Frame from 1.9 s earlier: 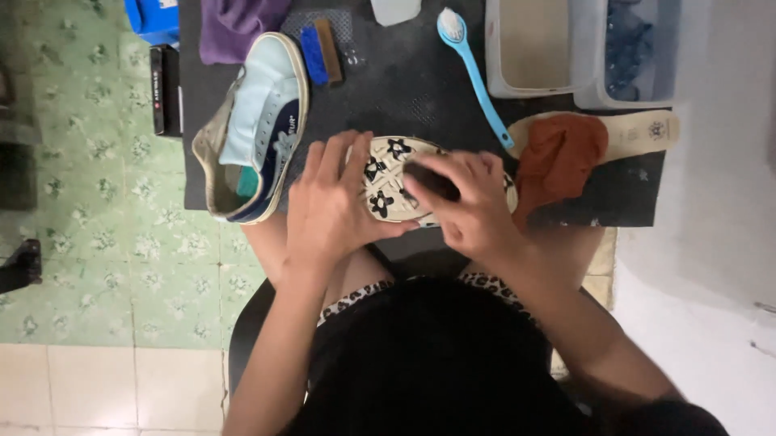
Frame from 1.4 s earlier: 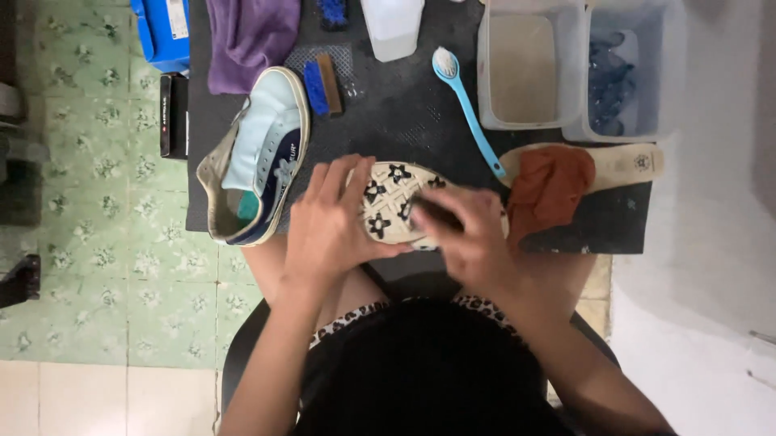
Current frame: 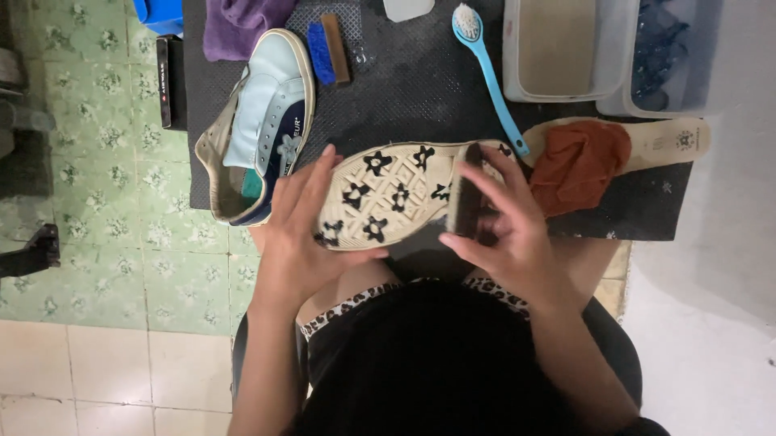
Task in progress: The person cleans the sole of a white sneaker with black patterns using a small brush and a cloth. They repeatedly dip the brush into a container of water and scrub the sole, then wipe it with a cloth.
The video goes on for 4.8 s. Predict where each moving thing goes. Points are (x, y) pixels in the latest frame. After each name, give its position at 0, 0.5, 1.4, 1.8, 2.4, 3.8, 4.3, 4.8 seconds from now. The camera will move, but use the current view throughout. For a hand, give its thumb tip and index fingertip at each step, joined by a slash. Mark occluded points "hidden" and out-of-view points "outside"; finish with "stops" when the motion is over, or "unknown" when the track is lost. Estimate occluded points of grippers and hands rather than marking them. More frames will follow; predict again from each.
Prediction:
sneaker with cream sole and black flower pattern: (415, 190) (422, 192) (429, 196) (432, 203) (439, 194) (426, 195) (428, 202) (434, 196)
dark scrub brush with white and yellow bristles: (467, 194) (455, 195) (416, 227) (446, 161) (451, 147) (481, 187) (446, 220) (384, 229)
left hand: (388, 252)/(325, 153) (415, 268)/(337, 144) (412, 260)/(378, 170) (419, 263)/(379, 171) (421, 260)/(376, 170) (405, 264)/(355, 181) (402, 266)/(357, 182) (411, 270)/(366, 189)
right hand: (446, 241)/(462, 167) (437, 229)/(457, 164) (389, 269)/(396, 208) (404, 216)/(415, 173) (399, 196)/(413, 137) (438, 225)/(452, 182) (410, 251)/(431, 198) (359, 251)/(363, 195)

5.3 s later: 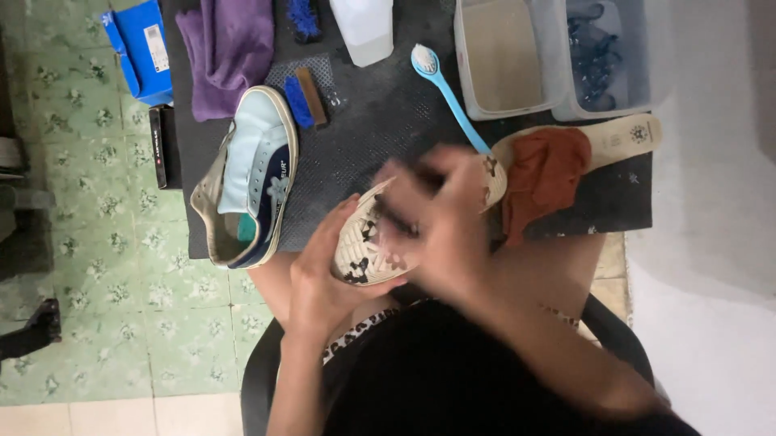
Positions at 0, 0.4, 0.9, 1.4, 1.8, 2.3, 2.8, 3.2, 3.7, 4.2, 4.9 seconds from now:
sneaker with cream sole and black flower pattern: (415, 213) (411, 206) (386, 240) (377, 242) (376, 217) (370, 207) (369, 209) (370, 205) (371, 211) (387, 217) (393, 223)
dark scrub brush with white and yellow bristles: (410, 203) (401, 222) (589, 225) (555, 226) (470, 205) (435, 193) (479, 181) (450, 188) (480, 178) (476, 174) (426, 203)
left hand: (405, 280)/(354, 204) (393, 272)/(349, 200) (350, 352)/(245, 262) (343, 348)/(241, 267) (363, 288)/(291, 221) (356, 273)/(284, 212) (351, 273)/(275, 204) (362, 269)/(290, 203) (357, 276)/(298, 207) (370, 281)/(318, 211) (389, 288)/(335, 213)
right hand: (386, 226)/(390, 176) (381, 260)/(386, 214) (603, 274)/(598, 192) (564, 267)/(563, 199) (447, 227)/(476, 175) (407, 213)/(431, 169) (445, 194)/(481, 152) (414, 207)/(449, 169) (444, 196)/(480, 153) (436, 206)/(452, 166) (401, 213)/(421, 172)

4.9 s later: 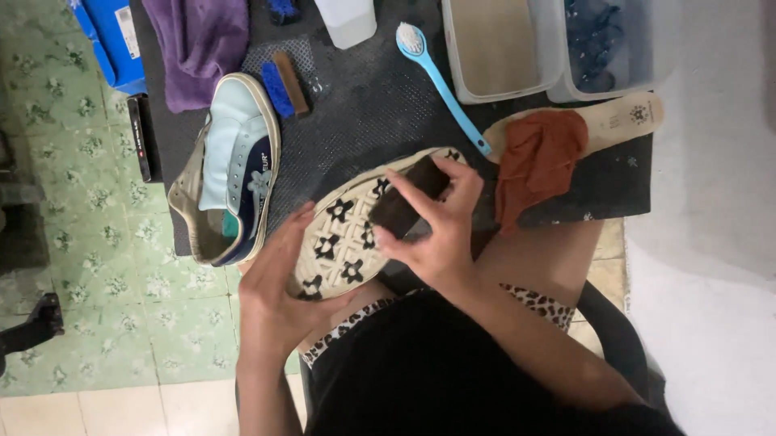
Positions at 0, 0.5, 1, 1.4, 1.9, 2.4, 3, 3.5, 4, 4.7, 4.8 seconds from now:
sneaker with cream sole and black flower pattern: (373, 222) (383, 229) (390, 235) (386, 236) (388, 239) (391, 233) (383, 230) (394, 229) (381, 217) (349, 196) (350, 203)
dark scrub brush with white and yellow bristles: (410, 197) (414, 189) (454, 179) (472, 185) (436, 228) (425, 220) (461, 186) (465, 202) (448, 196) (349, 220) (374, 182)
left hand: (372, 289)/(310, 215) (378, 301)/(324, 232) (375, 306)/(335, 251) (364, 309)/(327, 257) (364, 301)/(337, 256) (379, 297)/(340, 247) (374, 300)/(322, 239) (370, 312)/(364, 285) (367, 293)/(339, 268) (363, 274)/(267, 216) (367, 275)/(259, 220)
right hand: (385, 209)/(402, 166) (382, 202)/(396, 153) (430, 181)/(445, 144) (449, 190)/(462, 151) (408, 263)/(394, 214) (401, 260)/(389, 208) (439, 193)/(451, 157) (447, 216)/(453, 162) (431, 204)/(429, 162) (327, 237)/(327, 191) (347, 199)/(349, 169)

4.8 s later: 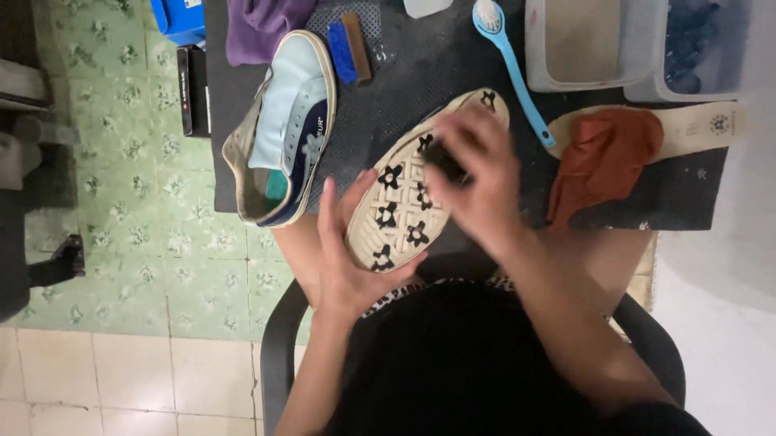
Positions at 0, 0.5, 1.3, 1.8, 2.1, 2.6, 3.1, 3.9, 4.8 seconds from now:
sneaker with cream sole and black flower pattern: (421, 176) (433, 164) (433, 177) (434, 189) (435, 197) (430, 195) (426, 194) (410, 167) (429, 168)
dark scrub brush with white and yellow bristles: (449, 157) (404, 235) (437, 220) (436, 236) (433, 240) (431, 244) (433, 247) (477, 123) (415, 179)
left hand: (424, 253)/(330, 180) (423, 247)/(321, 171) (422, 249)/(380, 178) (419, 254)/(378, 175) (421, 257)/(374, 178) (420, 263)/(370, 179) (415, 259)/(362, 175) (396, 236)/(353, 151) (411, 244)/(370, 170)
right hand: (417, 172)/(423, 140) (388, 237)/(399, 191) (405, 247)/(415, 195) (405, 255)/(422, 203) (403, 262)/(422, 207) (398, 264)/(421, 208) (399, 270)/(424, 213) (439, 153)/(448, 107) (385, 195)/(386, 157)

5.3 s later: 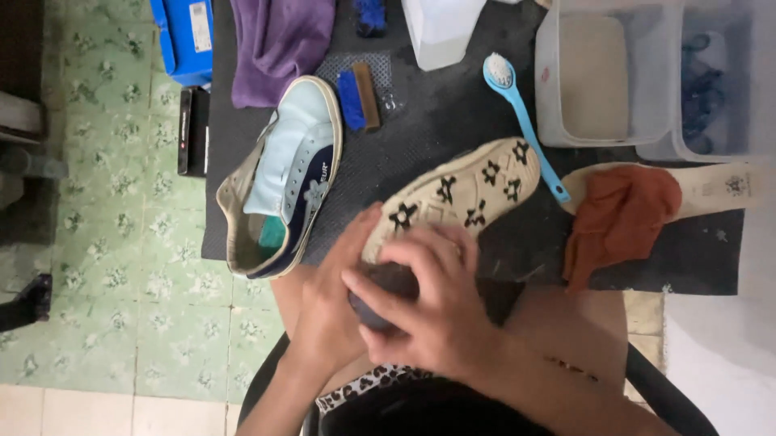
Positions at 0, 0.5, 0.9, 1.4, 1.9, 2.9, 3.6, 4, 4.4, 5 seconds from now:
sneaker with cream sole and black flower pattern: (439, 216) (425, 220) (415, 213) (418, 219) (423, 224) (428, 221) (402, 206) stops
dark scrub brush with white and yellow bristles: (386, 291) (536, 174) (573, 243) (461, 179) (523, 192) (505, 193) (571, 228) (562, 224) (544, 222) (649, 42)
left hand: (414, 298)/(369, 212) (398, 297)/(353, 208) (387, 289)/(336, 204) (388, 297)/(344, 212) (395, 299)/(347, 213) (397, 298)/(352, 216) (378, 281)/(326, 206) (377, 277)/(323, 205) (379, 275)/(325, 202) (389, 280)/(329, 204)
right hand: (372, 259)/(382, 255) (509, 187)/(518, 154) (627, 220)/(563, 190) (463, 198)/(443, 169) (508, 205)/(496, 174) (474, 205)/(480, 178) (611, 225)/(570, 199) (596, 236)/(574, 178) (573, 257)/(553, 181) (635, 101)/(642, 8)

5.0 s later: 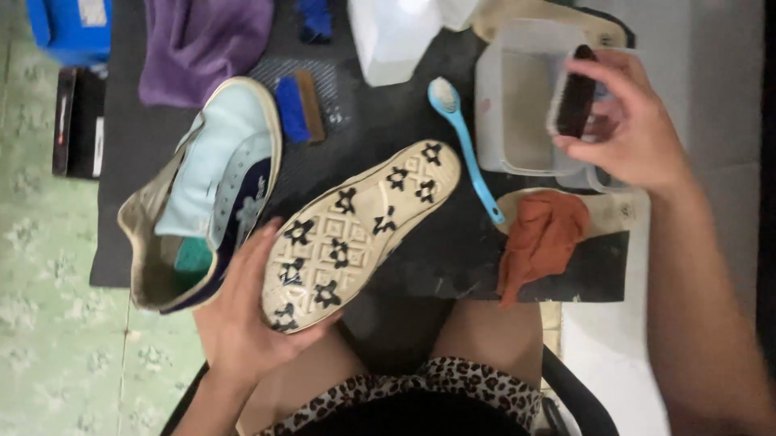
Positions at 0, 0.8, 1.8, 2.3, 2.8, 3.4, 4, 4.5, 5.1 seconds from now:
sneaker with cream sole and black flower pattern: (355, 233) (354, 232) (352, 228) (353, 226) (352, 226) (351, 225) (347, 223) (348, 223) (343, 219)
dark scrub brush with white and yellow bristles: (574, 94) (519, 99) (698, 48) (576, 128) (580, 118) (630, 108) (687, 79) (651, 100) (615, 116)
right hand: (561, 143)/(570, 65) (516, 145)/(508, 50) (645, 125)/(659, 21) (577, 168)/(615, 51) (560, 170)/(612, 66) (696, 81)/(603, 108) (757, 79)/(671, 62) (685, 100)/(649, 70) (635, 124)/(609, 88)

